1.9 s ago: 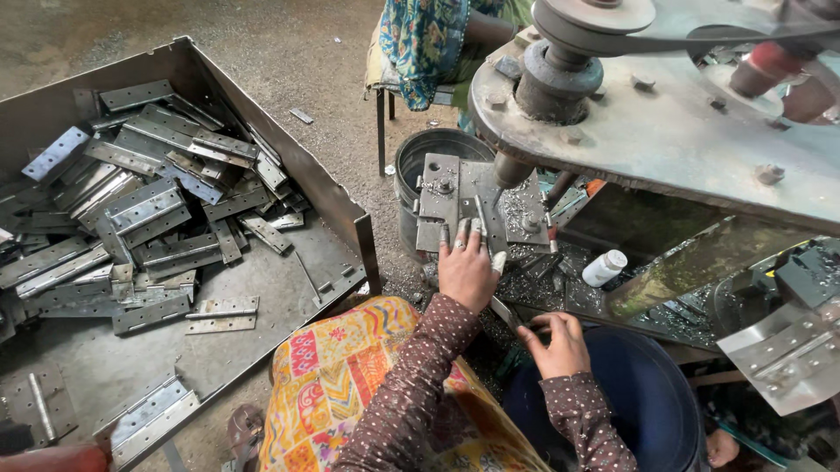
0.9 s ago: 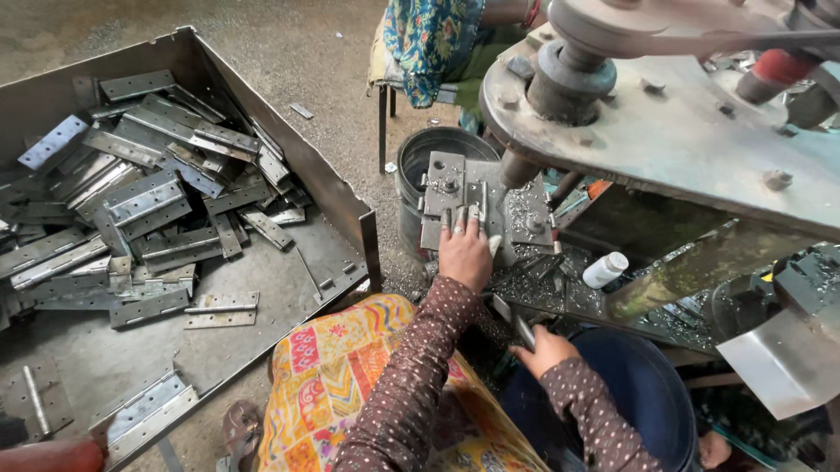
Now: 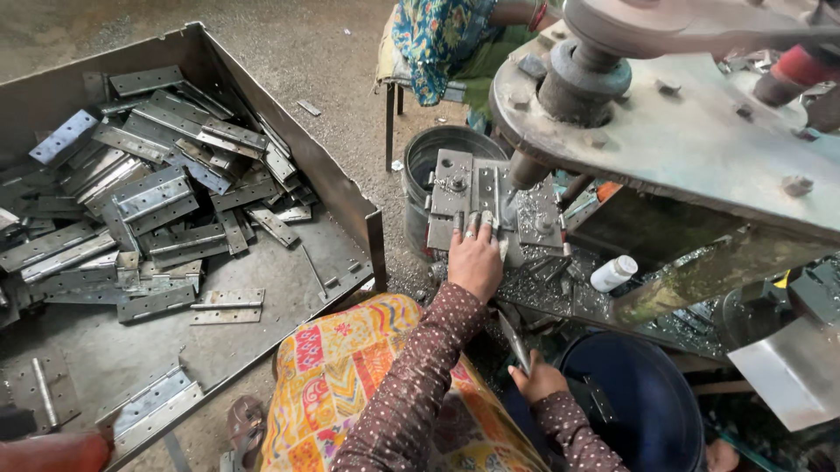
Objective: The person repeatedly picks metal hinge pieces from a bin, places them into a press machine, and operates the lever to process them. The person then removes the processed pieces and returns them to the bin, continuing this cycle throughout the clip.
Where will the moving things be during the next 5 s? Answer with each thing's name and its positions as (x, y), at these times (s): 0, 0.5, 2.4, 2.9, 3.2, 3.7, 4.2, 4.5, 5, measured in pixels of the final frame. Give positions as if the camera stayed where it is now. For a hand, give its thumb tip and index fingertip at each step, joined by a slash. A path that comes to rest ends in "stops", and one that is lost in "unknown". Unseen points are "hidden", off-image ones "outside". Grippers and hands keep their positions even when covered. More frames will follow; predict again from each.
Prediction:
metal press lever handle: (514, 342) (519, 339) hidden hidden hidden (526, 329) (515, 332) (518, 324) (513, 335)
steel butt hinge: (151, 399) (151, 399) (147, 396) (168, 386) (189, 356) (253, 322) (490, 238) (490, 225) (487, 235)
left hand: (492, 256)/(490, 248) (490, 234)/(486, 234) (133, 381)/(130, 378) (151, 371)/(100, 364) (226, 330)/(209, 313) (276, 327)/(285, 307) (504, 281)/(502, 249) (485, 267)/(480, 255) (482, 266)/(480, 253)

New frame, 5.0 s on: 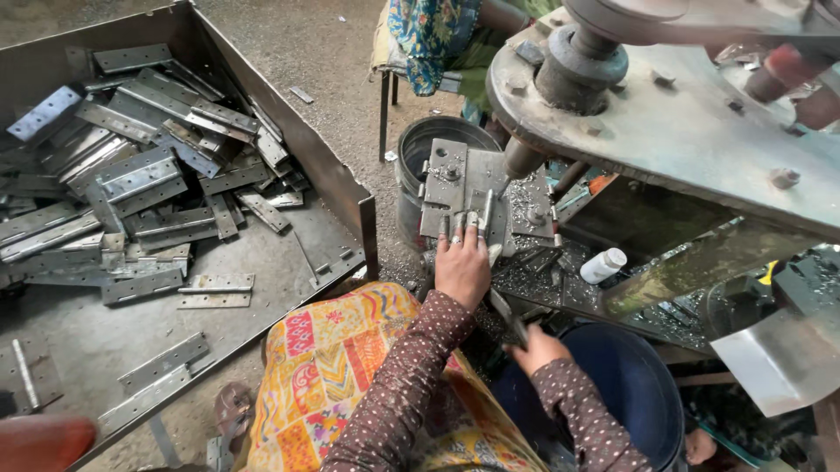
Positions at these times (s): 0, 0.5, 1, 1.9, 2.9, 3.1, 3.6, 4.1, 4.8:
steel butt hinge: (487, 218) (487, 211) (490, 186) (491, 190) (486, 167) (487, 185) (497, 251) (464, 217) (490, 211)
left hand: (480, 250)/(477, 238) (478, 254)/(474, 243) (481, 233)/(478, 224) (486, 234)/(483, 228) (480, 209)/(476, 209) (486, 233)/(480, 232) (503, 265)/(506, 254) (471, 241)/(454, 229) (494, 244)/(479, 231)
right hand: (510, 347)/(533, 340) (500, 355)/(517, 352) (507, 344)/(531, 345) (515, 344)/(538, 338) (499, 352)/(520, 346) (518, 332)/(533, 332) (511, 334)/(525, 330) (512, 336)/(529, 327) (501, 356)/(515, 350)

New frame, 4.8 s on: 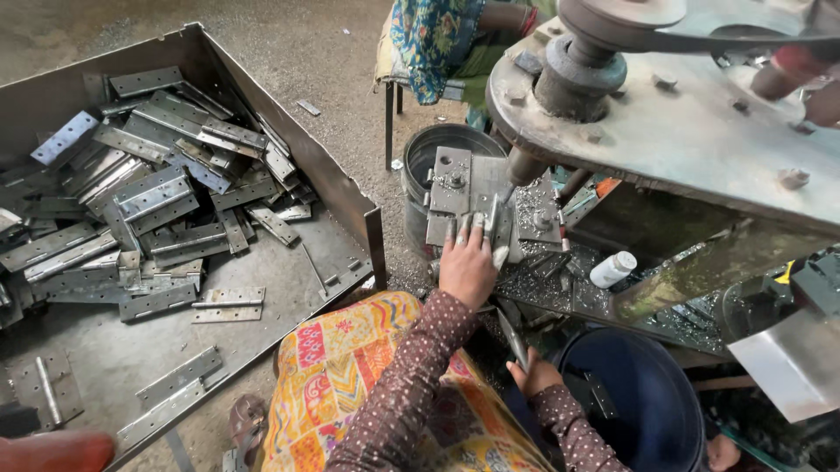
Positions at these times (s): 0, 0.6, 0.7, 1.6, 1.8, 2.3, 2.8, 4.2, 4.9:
metal press lever handle: (513, 341) (516, 335) (514, 336) (517, 333) (516, 327) (511, 343) (520, 336) (542, 317) (520, 323)
steel butt hinge: (492, 220) (491, 202) (490, 208) (493, 181) (489, 176) (492, 182) (490, 179) hidden hidden
steel butt hinge: (178, 376) (178, 376) (178, 376) (178, 376) (178, 376) (178, 376) (178, 376) (171, 358) (396, 220)
left hand: (498, 254)/(483, 240) (484, 248)/(480, 239) (487, 246)/(483, 237) (493, 225)/(488, 223) (492, 223)/(487, 222) (489, 223)/(485, 219) (502, 223)/(489, 224) (172, 353)/(176, 338) (385, 234)/(387, 210)
right hand: (510, 365)/(524, 359) (510, 364)/(527, 356) (512, 366)/(535, 359) (516, 358)/(541, 356) (512, 357)/(536, 355) (510, 364)/(531, 349) (517, 360)/(542, 355) (524, 336)/(543, 335) (516, 346)/(538, 346)

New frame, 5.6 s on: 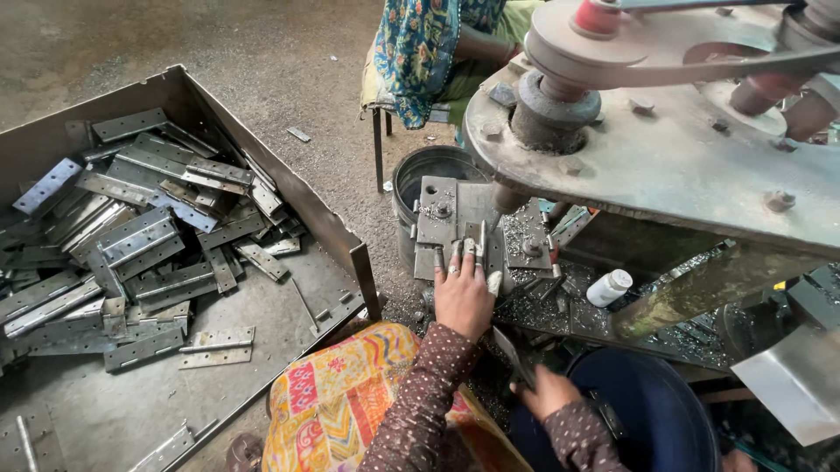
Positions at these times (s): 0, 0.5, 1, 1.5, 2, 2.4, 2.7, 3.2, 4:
metal press lever handle: (513, 358) (520, 345) (515, 353) (507, 363) (511, 362) (512, 355) (511, 361) (520, 350) (512, 341)
steel butt hinge: (482, 249) (481, 234) (478, 235) (474, 233) (480, 215) (475, 200) (477, 200) (495, 286) (483, 256)
left hand: (483, 284)/(474, 265) (478, 274)/(472, 259) (475, 275)/(471, 264) (471, 275)/(466, 263) (479, 259)/(475, 252) (473, 238)/(471, 237) (475, 240)/(472, 240) (495, 316)/(497, 298) (489, 278)/(473, 260)
right hand: (513, 386)/(536, 379) (517, 376)/(541, 370) (513, 381)/(535, 378) (507, 389)/(527, 381) (509, 389)/(531, 375) (513, 382)/(536, 374) (508, 385)/(531, 374) (533, 348)/(544, 345) (523, 354)/(539, 352)

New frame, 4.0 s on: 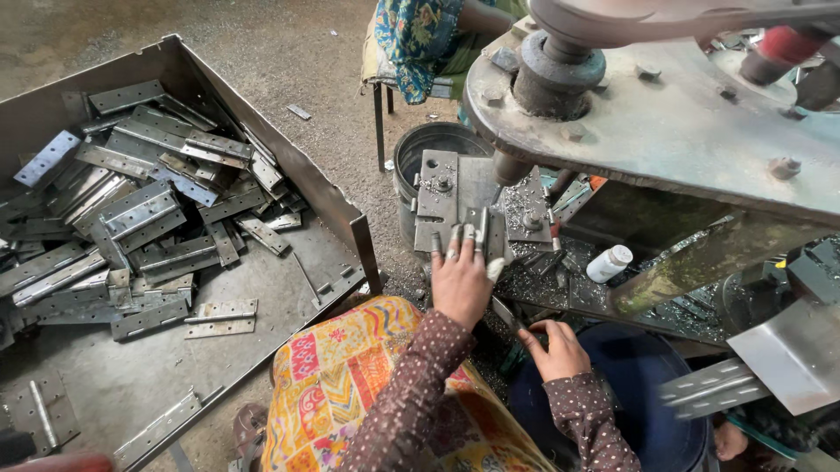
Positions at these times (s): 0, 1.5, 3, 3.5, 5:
metal press lever handle: (511, 319) (514, 337) (515, 337) (536, 332) (540, 327)
steel butt hinge: (483, 235) (483, 202) (487, 177) (496, 186) (496, 186)
steel butt hinge: (159, 427) (159, 427) (159, 427) (159, 439) (171, 354)
left hand: (488, 256)/(472, 238) (477, 238)/(473, 230) (474, 251)/(472, 243) (169, 420)/(159, 418) (189, 356)/(169, 338)
right hand: (522, 331)/(537, 330) (514, 359)/(538, 343) (506, 365)/(525, 360) (525, 361)/(544, 359) (525, 355)/(547, 355)

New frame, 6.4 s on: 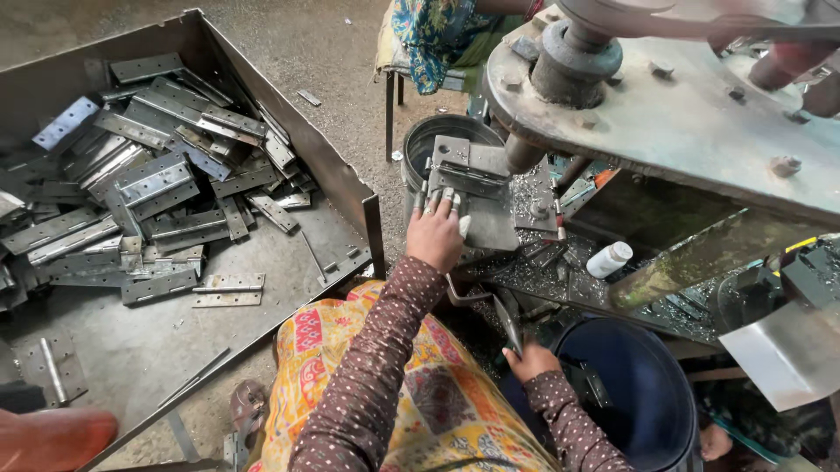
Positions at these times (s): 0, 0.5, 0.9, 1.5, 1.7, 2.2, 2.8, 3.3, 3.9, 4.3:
steel butt hinge: (470, 178) (471, 193) (476, 207) (484, 202) (483, 202) (494, 191) (486, 184) (484, 169) (500, 250) (476, 208)
left hand: (451, 220)/(449, 213) (467, 208)/(453, 196) (488, 234)/(468, 213) (483, 235)/(475, 231) (483, 236)/(476, 233) (485, 236)/(479, 232) (484, 232)/(479, 229) (481, 210)/(476, 210) (493, 282)/(496, 260) (496, 233)/(496, 221)

